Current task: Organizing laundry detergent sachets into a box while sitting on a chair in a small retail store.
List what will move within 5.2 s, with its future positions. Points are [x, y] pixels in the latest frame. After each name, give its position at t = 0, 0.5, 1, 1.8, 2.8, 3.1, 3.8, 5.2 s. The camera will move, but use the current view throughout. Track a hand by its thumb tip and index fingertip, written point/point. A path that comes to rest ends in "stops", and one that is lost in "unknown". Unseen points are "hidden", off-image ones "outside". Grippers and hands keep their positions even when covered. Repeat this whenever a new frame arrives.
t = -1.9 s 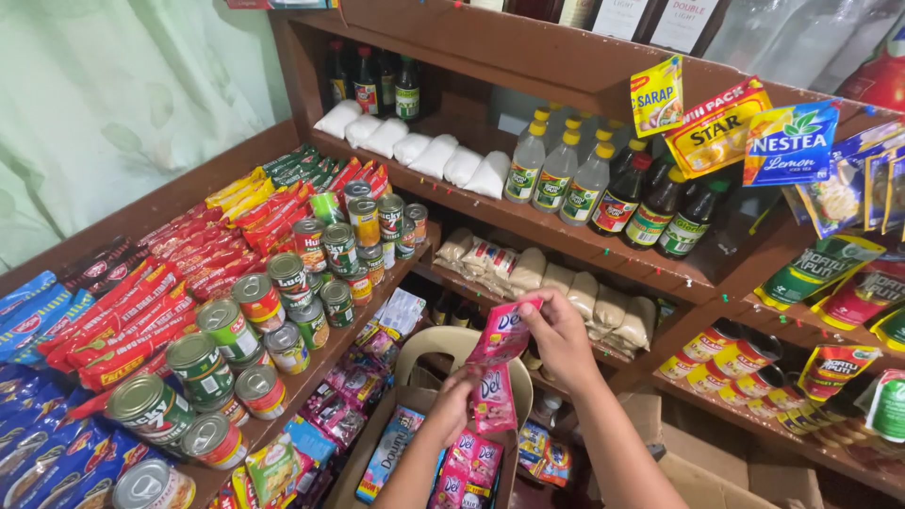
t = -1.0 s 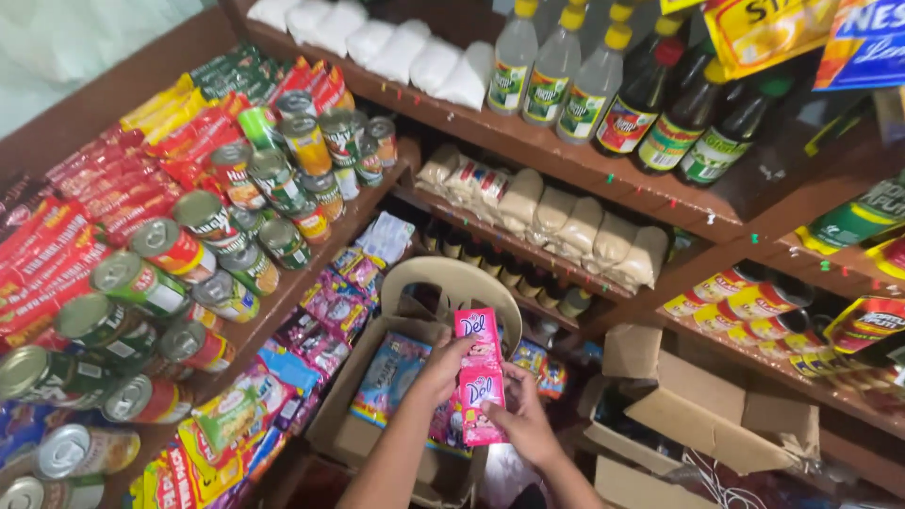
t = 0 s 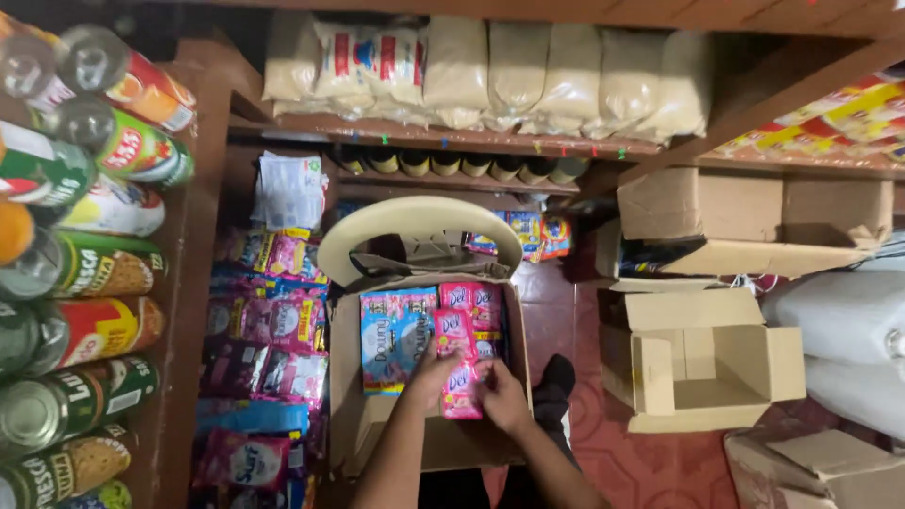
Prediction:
pink Del sachet strip: [457, 363] [453, 359] [472, 340] [504, 331] [479, 327] [477, 334] [464, 352] [464, 352]
left hand: [462, 350]/[452, 331] [454, 346]/[445, 329] [469, 333]/[461, 318] [509, 322]/[492, 301] [474, 346]/[483, 318] [467, 351]/[480, 322] [461, 365]/[473, 349] outside/[557, 488]
right hand: [473, 385]/[476, 370] [493, 340]/[496, 332] [500, 364]/[504, 360] [513, 378]/[527, 348] [503, 364]/[498, 314] [506, 343]/[499, 314] [466, 397]/[461, 361] outside/[554, 450]

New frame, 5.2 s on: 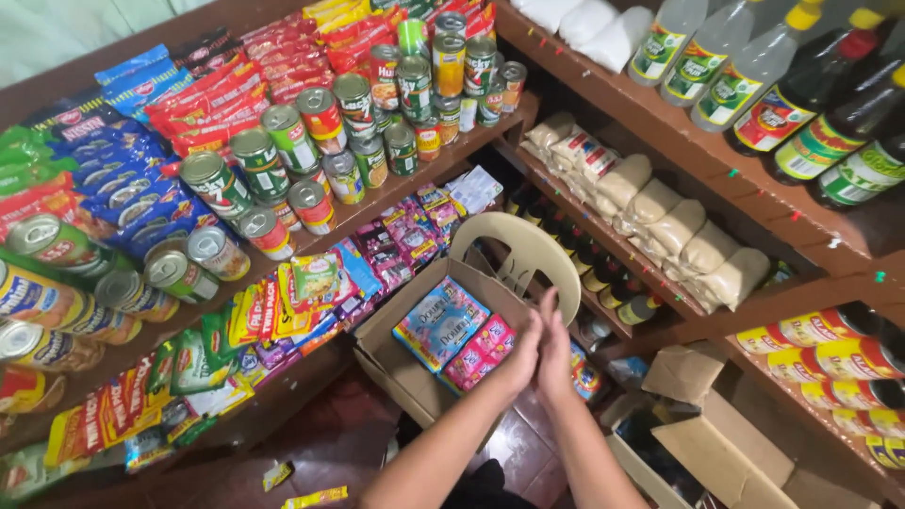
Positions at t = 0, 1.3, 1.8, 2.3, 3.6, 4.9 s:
magenta Surf sachet strip: [385, 254] [385, 254] [385, 254] [385, 254] [385, 254] [403, 250]
left hand: [530, 312]/[540, 300] [457, 307]/[461, 295] [467, 307]/[472, 296] [540, 338]/[545, 309] [509, 353]/[502, 328] [421, 276]/[410, 277]
right hand: [560, 314]/[549, 292] [489, 318]/[464, 302] [499, 323]/[472, 300] [577, 312]/[554, 300] [513, 307]/[491, 318] [430, 278]/[429, 266]

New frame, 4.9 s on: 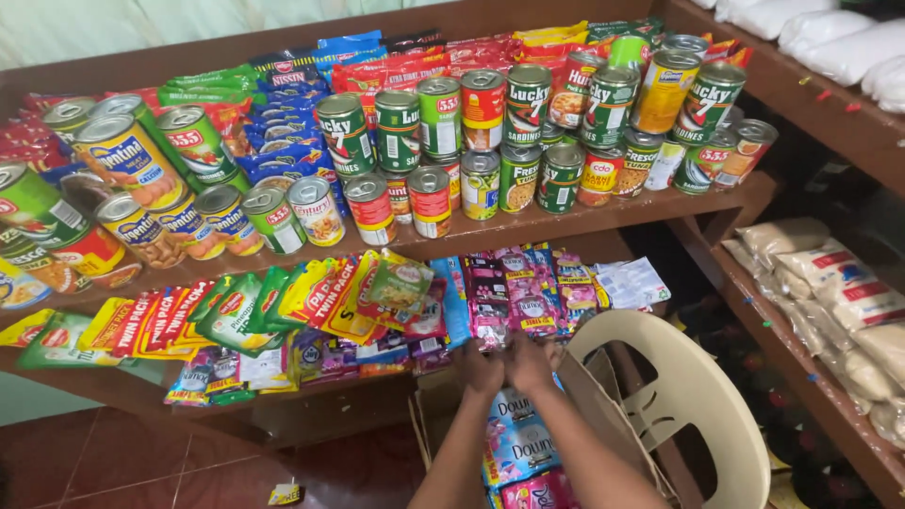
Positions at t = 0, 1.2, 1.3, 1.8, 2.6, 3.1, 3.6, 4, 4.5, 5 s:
magenta Surf sachet strip: [489, 308] [587, 488] outside outside outside outside outside [601, 508] outside outside
left hand: [495, 347]/[482, 341] outside/[529, 492] [502, 490]/[493, 460] outside outside outside/[584, 461] outside/[551, 477] outside/[484, 451] outside/[546, 500] outside
right hand: [504, 354]/[511, 339] [657, 497]/[631, 453] [696, 489]/[666, 455] outside/[639, 476] outside/[609, 473] [644, 493]/outside outside [741, 484]/[666, 477] outside/[562, 507] [609, 478]/[577, 423]

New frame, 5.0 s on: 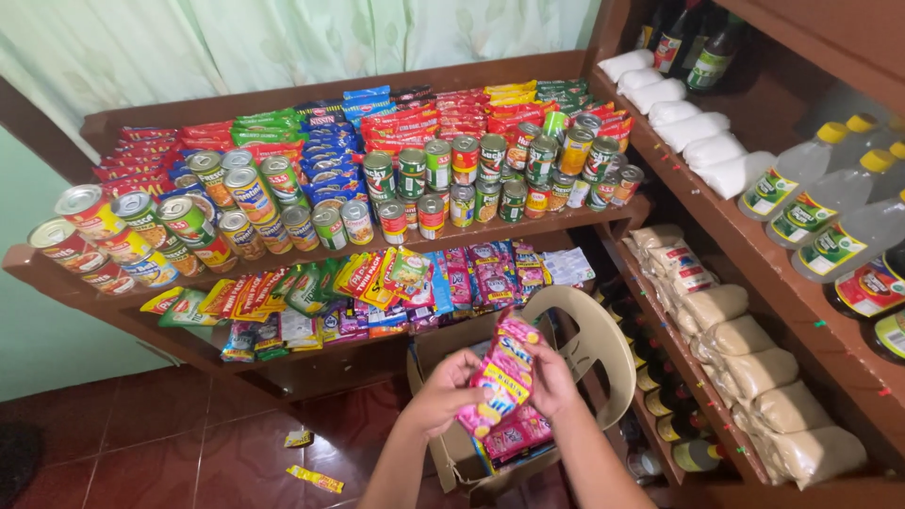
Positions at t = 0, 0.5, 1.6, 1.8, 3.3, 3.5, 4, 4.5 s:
magenta Surf sachet strip: [502, 376] [506, 361] [505, 353] [504, 356] [521, 352] [524, 323] [528, 378] [520, 355]
left hand: [491, 392]/[484, 373] [495, 363]/[495, 355] [491, 343]/[486, 335] [496, 338]/[494, 334] [506, 398]/[505, 357] [444, 361]/[472, 365] [468, 365]/[470, 349] [486, 323]/[503, 309]
right hand: [527, 343]/[515, 326] [529, 333]/[517, 314] [527, 343]/[541, 341] [524, 341]/[521, 335] [539, 307]/[533, 299] [543, 298]/[536, 289] [556, 339]/[544, 331] [539, 327]/[534, 309]

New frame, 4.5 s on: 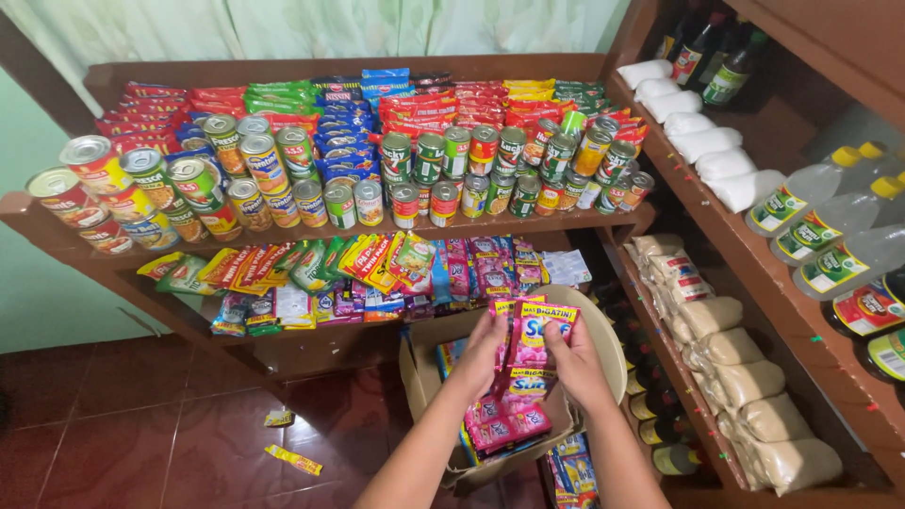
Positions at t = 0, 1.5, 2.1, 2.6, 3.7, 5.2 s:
magenta Surf sachet strip: [530, 348] [435, 413] [417, 432] [426, 410] [422, 395] [419, 386]
left hand: [499, 314]/[516, 301] [433, 345]/[440, 340] [431, 355]/[429, 359] [434, 371]/[430, 373] [449, 375]/[457, 365] [430, 457]/[434, 429]
right hand: [551, 322]/[546, 303] [459, 421]/[457, 411] [446, 435]/[443, 440] [457, 414]/[458, 427] [442, 413]/[442, 421] [524, 428]/[509, 423]

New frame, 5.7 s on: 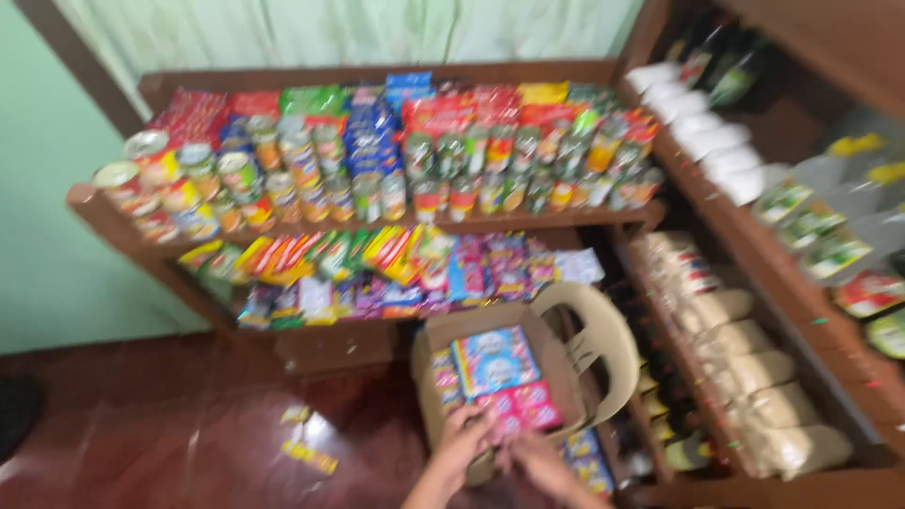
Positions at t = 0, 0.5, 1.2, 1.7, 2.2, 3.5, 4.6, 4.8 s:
pink Downy sachet strip: [506, 266] [506, 266] [506, 266] [506, 266] [504, 260] [537, 290] [556, 239] [559, 238]
left hand: [494, 417]/[492, 410] [525, 332]/[525, 333] [524, 306]/[517, 297] [510, 295]/[507, 289] [506, 285]/[501, 274] [503, 306]/[500, 312] [575, 201]/[576, 198] [572, 203]/[573, 192]
right hand: [513, 447]/[505, 451] [577, 359]/[567, 352] [563, 300]/[558, 291] [536, 294]/[533, 286] [507, 275]/[509, 263] [570, 282]/[574, 276] [596, 246]/[571, 246] [607, 240]/[583, 241]

